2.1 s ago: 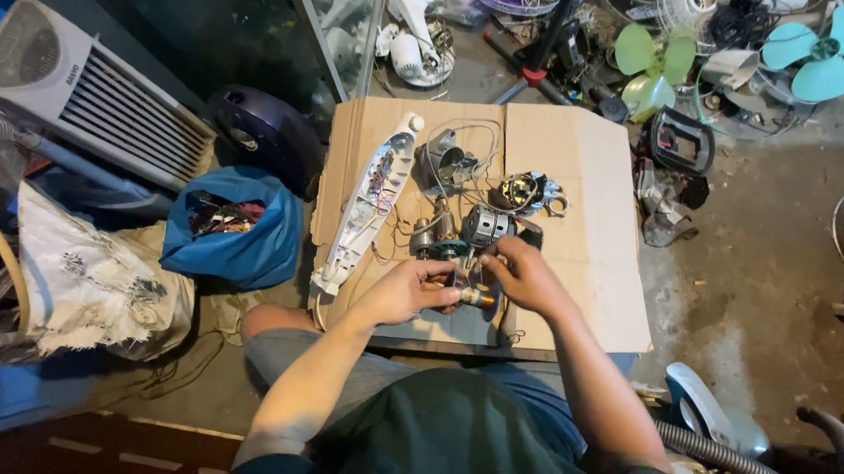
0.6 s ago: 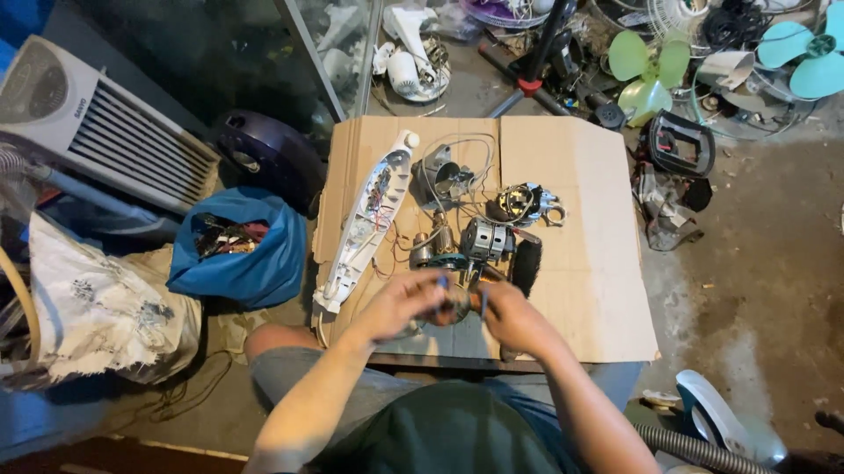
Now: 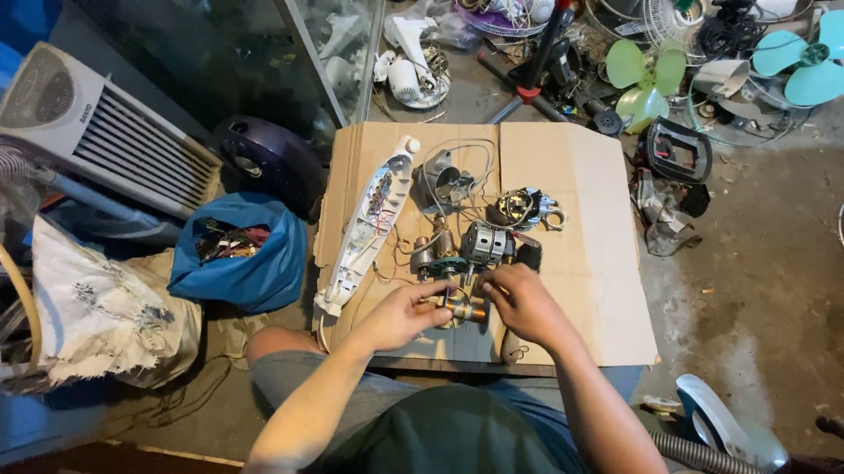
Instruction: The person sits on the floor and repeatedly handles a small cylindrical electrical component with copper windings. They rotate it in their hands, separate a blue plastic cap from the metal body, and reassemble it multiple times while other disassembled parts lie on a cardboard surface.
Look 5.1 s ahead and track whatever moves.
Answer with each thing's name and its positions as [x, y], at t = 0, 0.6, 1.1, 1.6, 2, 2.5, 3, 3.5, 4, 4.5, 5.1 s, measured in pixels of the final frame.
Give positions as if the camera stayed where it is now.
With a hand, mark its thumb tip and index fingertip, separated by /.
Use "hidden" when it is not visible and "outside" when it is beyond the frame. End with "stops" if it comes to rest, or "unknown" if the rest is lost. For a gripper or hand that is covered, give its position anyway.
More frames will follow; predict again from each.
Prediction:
blue spool of copper wire: [466, 309] [472, 310] [470, 319] [467, 337] [453, 287] [458, 273] [455, 265] [454, 261] [449, 257] [452, 269] [455, 264]
left hand: [446, 317]/[449, 286] [450, 320]/[454, 293] [456, 319]/[462, 297] [452, 342]/[456, 314] [443, 289]/[442, 272] [449, 282]/[443, 253] [447, 275]/[441, 250] [451, 275]/[438, 249] [442, 273]/[430, 247] [447, 280]/[435, 254] [451, 276]/[448, 249]
right hand: [486, 290]/[483, 289] [492, 279]/[489, 276] [484, 282]/[480, 281] [482, 294]/[478, 292] [470, 312]/[467, 310] [479, 308]/[477, 303] [475, 303]/[478, 303] [479, 303]/[475, 300] [472, 299]/[471, 300] [472, 303]/[477, 312] [477, 314]/[478, 321]

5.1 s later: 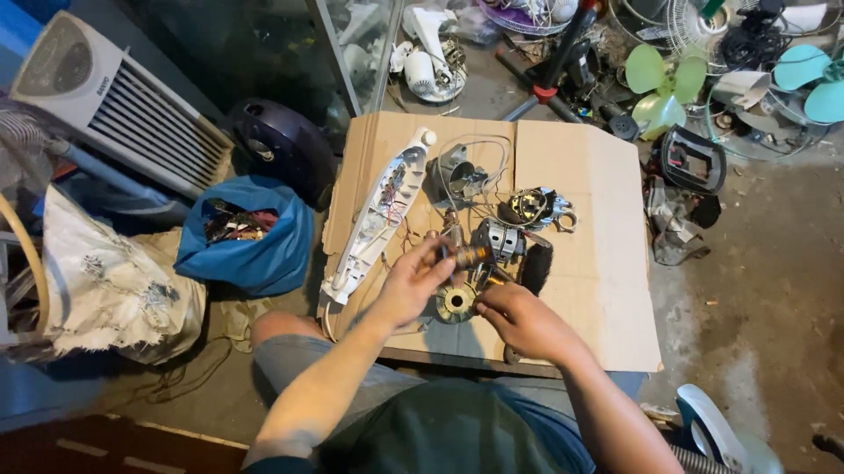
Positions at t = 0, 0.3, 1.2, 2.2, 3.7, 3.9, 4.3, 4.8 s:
blue spool of copper wire: [464, 257] [459, 299] [474, 326] [483, 314] [469, 289] [474, 303] [462, 269] [471, 289]
left hand: [460, 268]/[458, 241] [460, 298]/[452, 272] [474, 326]/[468, 302] [469, 309]/[474, 301] [465, 296]/[454, 279] [456, 296]/[465, 282] [449, 270]/[450, 260] [456, 289]/[462, 276]
right hand: [484, 307]/[484, 314] [494, 284]/[502, 289] [497, 292]/[499, 297] [499, 274]/[498, 275] [493, 287]/[499, 292] [487, 296]/[487, 303] [481, 312]/[482, 319] [493, 318]/[496, 319]

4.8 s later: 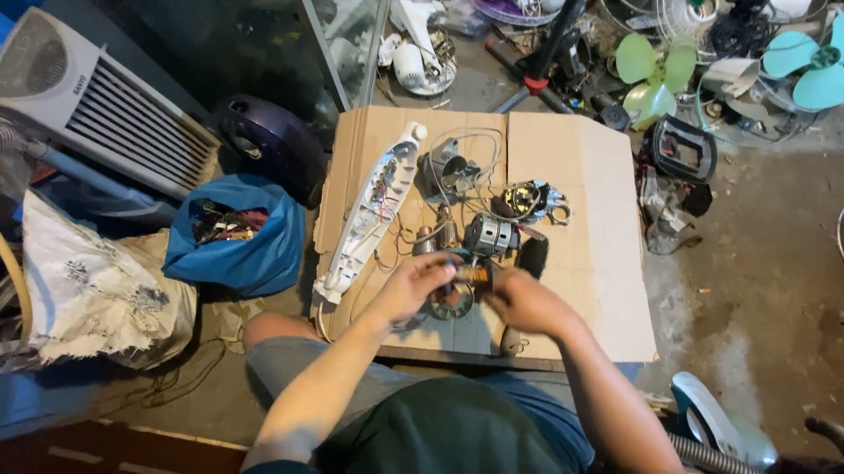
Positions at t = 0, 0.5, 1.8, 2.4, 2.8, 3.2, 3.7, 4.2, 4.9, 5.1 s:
blue spool of copper wire: [471, 274] [476, 281] [453, 258] [454, 238] [456, 250] [466, 269] [463, 258] [470, 271] [466, 268] [469, 278]
left hand: [455, 273]/[461, 261] [459, 274]/[464, 264] [434, 253]/[435, 248] [438, 241]/[434, 233] [442, 252]/[440, 243] [458, 275]/[451, 253] [459, 271]/[447, 248] [467, 288]/[471, 266] [456, 278]/[462, 253] [475, 301]/[466, 263]
right hand: [492, 302]/[495, 304] [498, 287]/[487, 279] [482, 304]/[492, 315] [488, 286]/[493, 295] [492, 282]/[489, 285] [498, 270]/[502, 275] [493, 274]/[500, 279] [493, 245]/[493, 249] [496, 247]/[490, 246] [478, 260]/[477, 257]

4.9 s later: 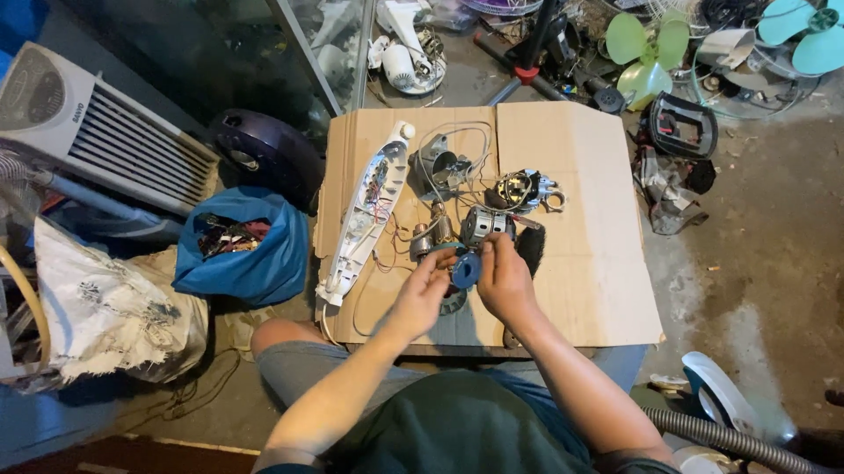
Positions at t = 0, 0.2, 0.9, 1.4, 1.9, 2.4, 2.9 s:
blue spool of copper wire: [460, 267] [463, 277] [480, 295] [472, 282] [463, 268] [455, 252] [450, 243]
left hand: [451, 278]/[456, 253] [470, 300]/[460, 263] [460, 302]/[467, 269] [457, 298]/[457, 263] [458, 292]/[454, 252] [452, 276]/[444, 238] [448, 268]/[437, 229]
right hand: [488, 245]/[483, 244] [470, 259]/[469, 256] [493, 255]/[481, 263] [494, 264]/[483, 256] [488, 271]/[488, 266] [486, 277]/[487, 274] [489, 264]/[490, 265]

